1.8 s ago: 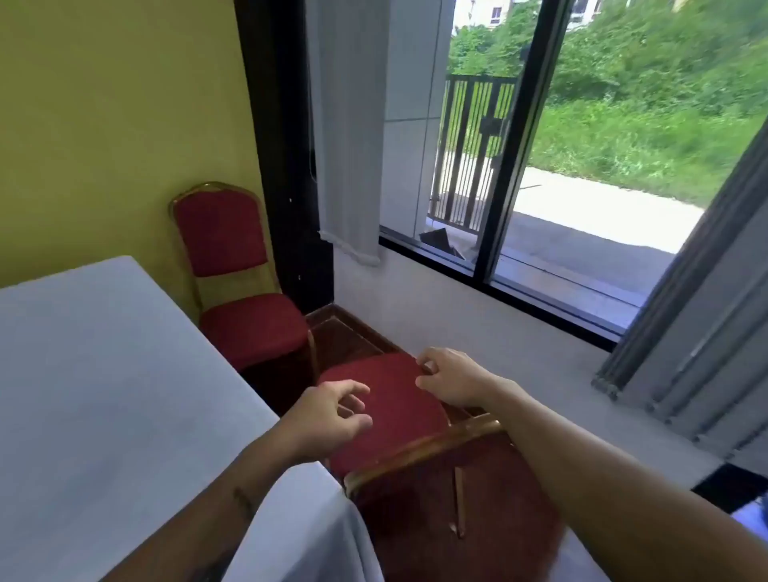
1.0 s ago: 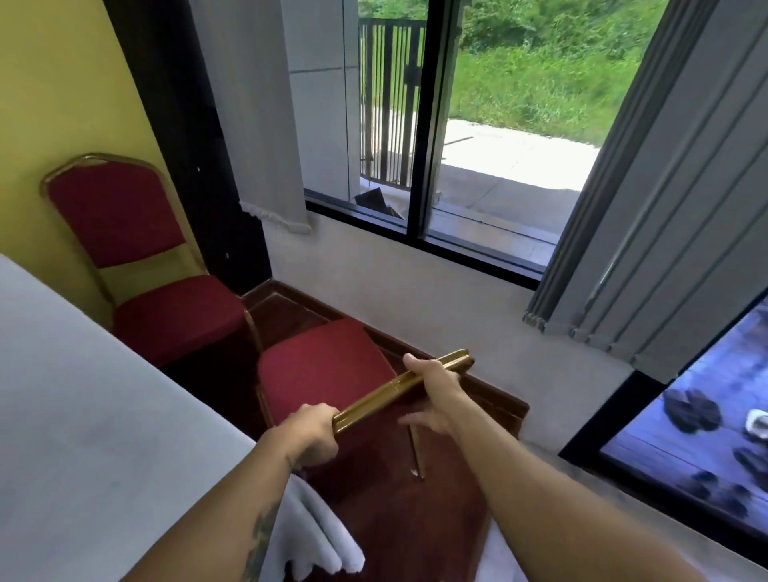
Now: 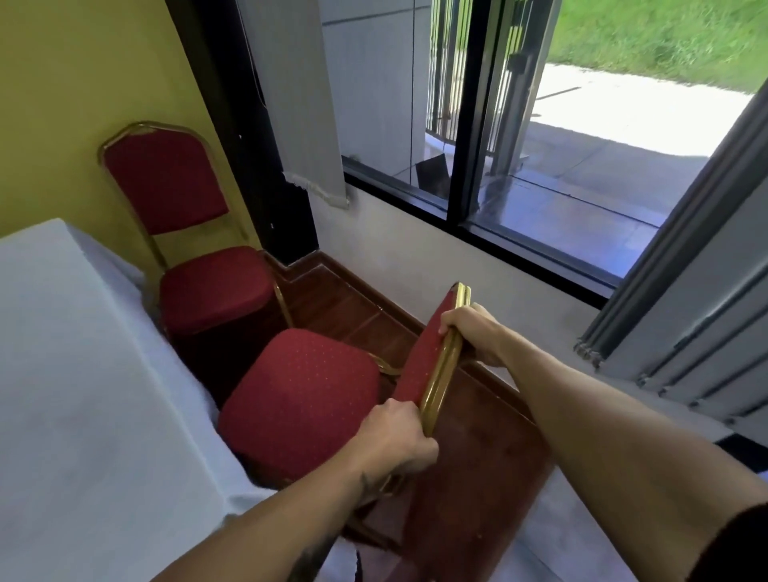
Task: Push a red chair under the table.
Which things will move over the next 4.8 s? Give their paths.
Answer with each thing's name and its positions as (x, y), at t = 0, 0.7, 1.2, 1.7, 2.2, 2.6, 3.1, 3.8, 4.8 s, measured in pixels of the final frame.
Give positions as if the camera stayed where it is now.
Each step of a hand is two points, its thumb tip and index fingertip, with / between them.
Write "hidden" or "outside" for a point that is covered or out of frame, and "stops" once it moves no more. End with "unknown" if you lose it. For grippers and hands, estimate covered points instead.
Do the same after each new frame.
red chair with gold frame: (348, 408) (323, 378) (288, 369) (250, 366) (205, 385) (216, 388) (210, 408) stops
left hand: (423, 443)/(416, 442) (396, 354)/(380, 356) (357, 320)/(337, 325) (302, 306)/(284, 315) (253, 316)/(244, 328) (230, 273)/(208, 299) (165, 179)/(165, 175) (157, 117)/(141, 123) (182, 123)/(145, 124)
right hand: (437, 331)/(446, 325) (367, 281)/(368, 274) (318, 262)/(313, 262) (259, 258)/(253, 262) (198, 267)/(202, 263) (188, 252)/(204, 269) (216, 176)/(212, 176) (189, 125)/(186, 119) (208, 140)/(208, 134)

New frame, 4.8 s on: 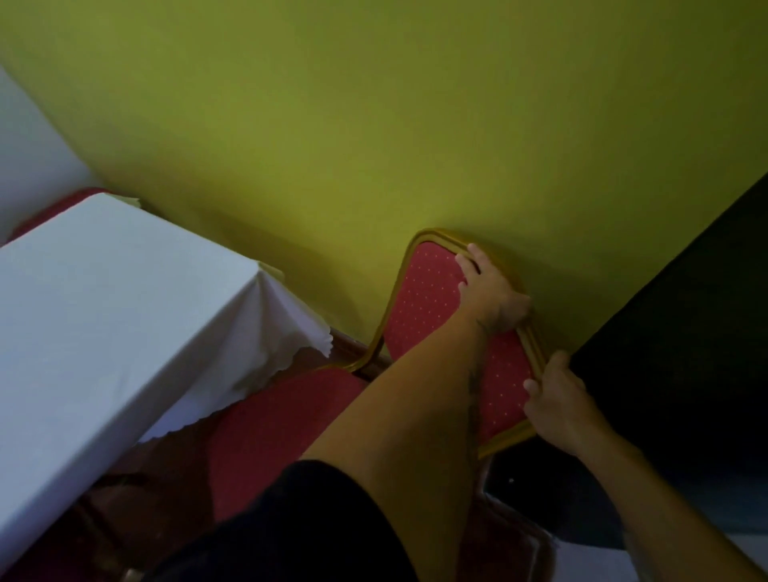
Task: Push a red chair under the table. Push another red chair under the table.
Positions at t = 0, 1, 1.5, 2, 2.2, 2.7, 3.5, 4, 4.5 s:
red chair with gold frame: (378, 384) (331, 479) (338, 471) (292, 480) (270, 501) (151, 563) (107, 521) (55, 554) outside
left hand: (525, 302)/(465, 245) outside/(433, 533) (500, 566)/(411, 467) outside/(360, 519) outside/(314, 538) outside outside outside unknown
right hand: (528, 383)/(542, 377) (487, 567)/(461, 565) (426, 384)/(436, 401) (387, 418)/(393, 424) (354, 449)/(359, 451) (157, 567)/(170, 562) (67, 485)/(136, 468) (28, 492)/(149, 443) outside

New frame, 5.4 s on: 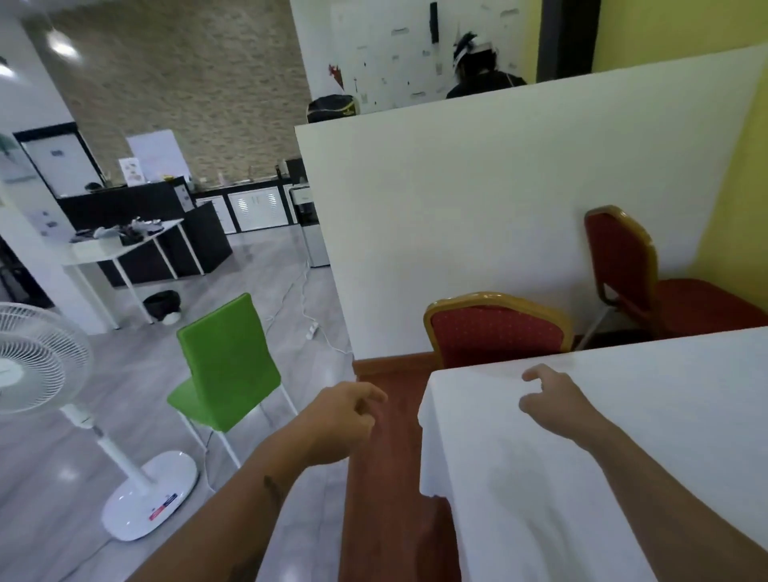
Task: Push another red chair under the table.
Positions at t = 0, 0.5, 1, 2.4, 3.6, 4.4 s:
red chair with white legs: (498, 338) (480, 341) (486, 339) (476, 328) (474, 329) (485, 337)
left hand: (363, 419)/(387, 400) (403, 298)/(410, 299) (447, 293)/(457, 279) (423, 250)/(425, 261) (444, 250)/(446, 250) (466, 247)/(479, 254)
right hand: (529, 403)/(523, 379) (495, 323)/(503, 309) (509, 306)/(525, 291) (432, 294)/(439, 293) (411, 274)/(419, 279) (423, 264)/(430, 271)

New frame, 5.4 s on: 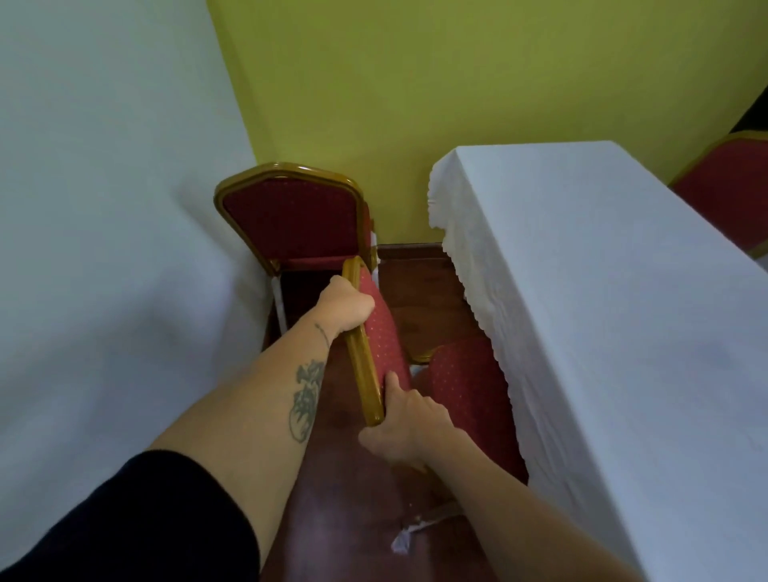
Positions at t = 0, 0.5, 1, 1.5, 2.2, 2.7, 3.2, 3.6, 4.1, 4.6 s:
red chair with white legs: (420, 384) (415, 388) (389, 314) stops
red chair with white legs: (310, 238) (310, 238) (316, 237) (317, 237) (329, 253) (364, 259) (374, 262) (372, 274) (390, 267) (403, 261)
left hand: (366, 304)/(349, 294) (354, 258)/(348, 267) (255, 173)/(267, 168) (261, 176)/(275, 160) (265, 193)/(281, 196) (265, 184)/(280, 179) (300, 184)/(276, 182) (296, 193)/(286, 196) (310, 175)/(302, 168) (336, 167)/(333, 163)
right hand: (360, 431)/(390, 366) (345, 331)/(379, 301) (308, 220)/(327, 198) (316, 182)/(326, 159) (320, 204)/(323, 199) (307, 217)/(318, 212) (317, 223)/(329, 223) (292, 233)/(310, 229) (296, 211)/(315, 212) (319, 201)/(338, 201)

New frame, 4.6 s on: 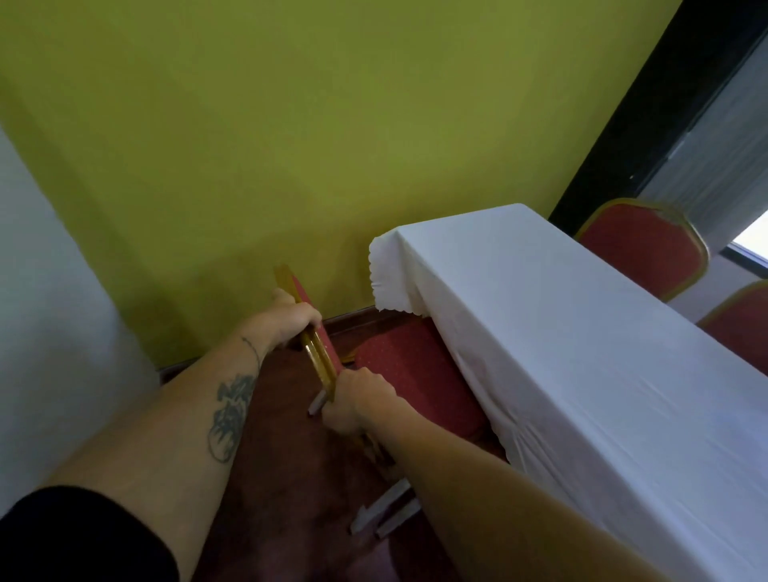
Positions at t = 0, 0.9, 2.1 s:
red chair with white legs: (414, 510) (414, 510) (503, 533)
red chair with white legs: (366, 372) (368, 356) (395, 370)
left hand: (316, 325)/(297, 310) (377, 347)/(367, 351) (374, 334)/(343, 326)
right hand: (328, 408)/(343, 385) (356, 397)/(368, 380) (437, 447)/(463, 459)

